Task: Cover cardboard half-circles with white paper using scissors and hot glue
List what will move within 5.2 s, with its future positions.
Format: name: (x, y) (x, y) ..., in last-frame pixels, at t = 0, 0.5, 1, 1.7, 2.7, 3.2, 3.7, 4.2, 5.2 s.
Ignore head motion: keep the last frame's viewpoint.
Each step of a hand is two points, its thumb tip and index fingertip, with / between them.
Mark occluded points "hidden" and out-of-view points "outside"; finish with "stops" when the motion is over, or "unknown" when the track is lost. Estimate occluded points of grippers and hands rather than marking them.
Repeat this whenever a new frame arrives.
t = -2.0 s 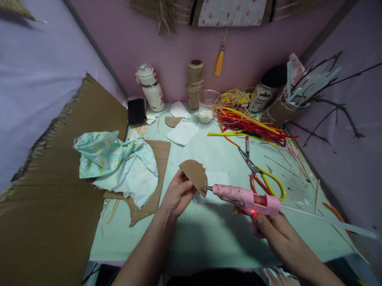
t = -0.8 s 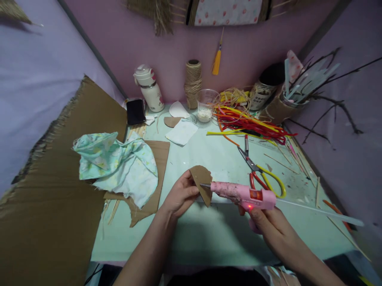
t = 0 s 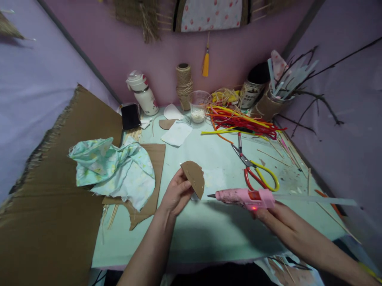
pink hot glue gun: (250, 199) (298, 170) (294, 169) stops
smooth cardboard half-circle: (195, 177) (194, 171) (216, 179) (215, 182) (215, 184) (215, 184) (215, 184) stops
left hand: (192, 181)/(193, 165) (196, 174)/(188, 163) (210, 188)/(212, 169) (208, 190)/(216, 173) (209, 190)/(215, 174) (208, 191)/(215, 175) (208, 191)/(215, 174) (209, 192)/(215, 174) (208, 194)/(212, 175)
right hand: (251, 206)/(249, 218) (299, 177)/(301, 170) (282, 182)/(287, 171) (233, 203)/(227, 198) (232, 203)/(228, 200) (232, 202)/(228, 200) (233, 202)/(228, 200) (233, 202)/(228, 200) (227, 196)/(226, 179)

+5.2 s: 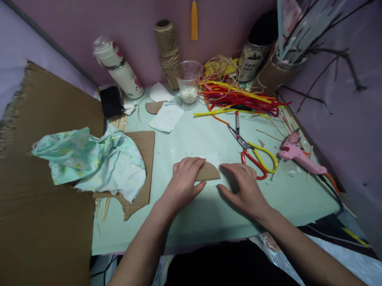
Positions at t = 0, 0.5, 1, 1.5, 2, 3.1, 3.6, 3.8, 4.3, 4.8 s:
left hand: (202, 181)/(206, 161) (201, 178)/(206, 161) (201, 178)/(204, 162) (201, 178)/(205, 162) (200, 178)/(204, 163) (199, 179)/(202, 163) (181, 177)/(182, 167) (175, 181)/(180, 176) (175, 184)/(184, 182) (181, 170)/(183, 161)
right hand: (221, 182)/(220, 165) (222, 178)/(218, 164) (221, 179)/(219, 165) (227, 180)/(220, 174) (226, 180)/(219, 174) (222, 175)/(213, 167) (231, 173)/(221, 163) (223, 177)/(211, 168) (204, 184)/(194, 181) (215, 152)/(209, 150)

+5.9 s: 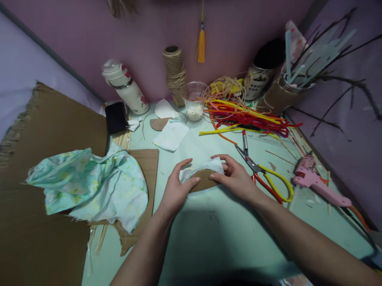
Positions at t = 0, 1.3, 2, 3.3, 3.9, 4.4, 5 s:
smooth cardboard half-circle: (203, 180) (201, 173) (208, 174) (216, 178) stops
white rectangular sheet: (202, 167) (198, 160) (206, 162) (218, 173) stops
white sheet with faint print: (171, 136) (171, 136) (171, 136) (171, 136) (171, 138) (209, 164) (223, 173)
left hand: (200, 177)/(191, 161) (198, 177)/(191, 163) (199, 177)/(193, 162) (172, 165)/(170, 158) (167, 165)/(174, 161) (224, 203)/(238, 190) (226, 211)/(233, 208)
right hand: (209, 176)/(211, 160) (211, 175)/(213, 161) (211, 175)/(212, 161) (226, 158)/(233, 140) (210, 181)/(205, 177) (225, 168)/(213, 168) (229, 162)/(223, 155)

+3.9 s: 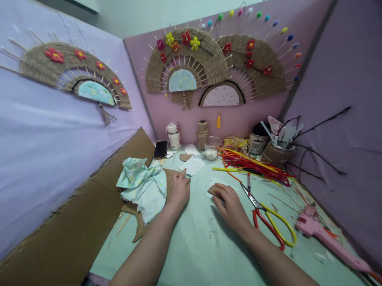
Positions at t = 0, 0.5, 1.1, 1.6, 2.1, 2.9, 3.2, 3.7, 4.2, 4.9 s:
ridged cardboard half-circle: (185, 157) (185, 157) (185, 157) (185, 157) (185, 157) (185, 157) (185, 157) (189, 156) (185, 150) (220, 226)
white sheet with faint print: (193, 166) (217, 185) (226, 194) (232, 186) (207, 192) (209, 213) (237, 208) stops
left hand: (186, 182)/(192, 181) (221, 209)/(231, 198) (222, 214)/(227, 214) (234, 227)/(234, 231) (206, 192)/(216, 188) (201, 215)/(206, 200) (212, 229)/(212, 209) (188, 167)/(189, 159) (186, 148)/(185, 151) (219, 207)/(218, 215)
right hand: (215, 196)/(211, 193) (224, 182)/(217, 185) (229, 183)/(226, 178) (241, 177)/(230, 174) (225, 196)/(221, 187) (227, 218)/(223, 203) (218, 228)/(214, 207) (216, 228)/(217, 208) (216, 227)/(216, 209) (233, 214)/(233, 218)

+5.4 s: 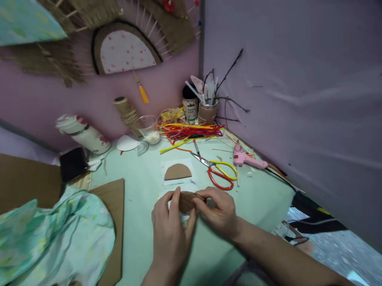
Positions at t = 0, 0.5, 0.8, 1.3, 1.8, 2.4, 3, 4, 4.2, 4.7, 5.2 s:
pink hot glue gun: (243, 158) (243, 158) (241, 157) (265, 139) (222, 182) (214, 200) (213, 199) (217, 185) stops
ridged cardboard half-circle: (190, 202) (178, 201) (180, 201) (177, 199) (178, 204) (179, 206) (179, 207) (183, 207) stops
left hand: (190, 208)/(180, 186) (182, 206)/(168, 187) (182, 199)/(173, 185) (175, 205)/(171, 183) (181, 218)/(168, 182) (188, 222)/(177, 189) (189, 223)/(178, 189) (188, 222)/(177, 189) (188, 222)/(178, 189) (186, 218)/(175, 187) (187, 217)/(176, 187)
right hand: (195, 199)/(195, 199) (244, 157)/(242, 150) (246, 163)/(246, 157) (262, 149)/(248, 145) (224, 189)/(211, 199) (216, 206)/(212, 221) (214, 203)/(215, 220) (218, 190)/(220, 205) (217, 189)/(220, 205) (218, 186)/(223, 203) (216, 188)/(217, 202)

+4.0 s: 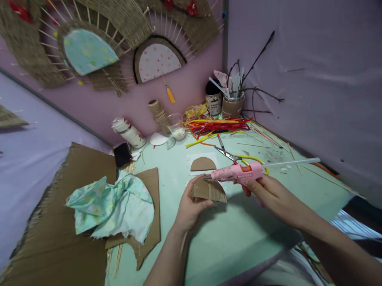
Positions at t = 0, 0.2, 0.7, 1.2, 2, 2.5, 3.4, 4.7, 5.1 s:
ridged cardboard half-circle: (209, 190) (209, 190) (208, 188) (208, 188) (206, 186) (201, 184) (202, 184) (193, 180) (195, 181)
left hand: (213, 203)/(203, 176) (214, 203)/(203, 176) (212, 200)/(201, 174) (213, 200)/(202, 175) (211, 198)/(201, 174) (206, 195)/(195, 172) (206, 195)/(195, 172) (198, 189)/(186, 170) (200, 190)/(189, 170)

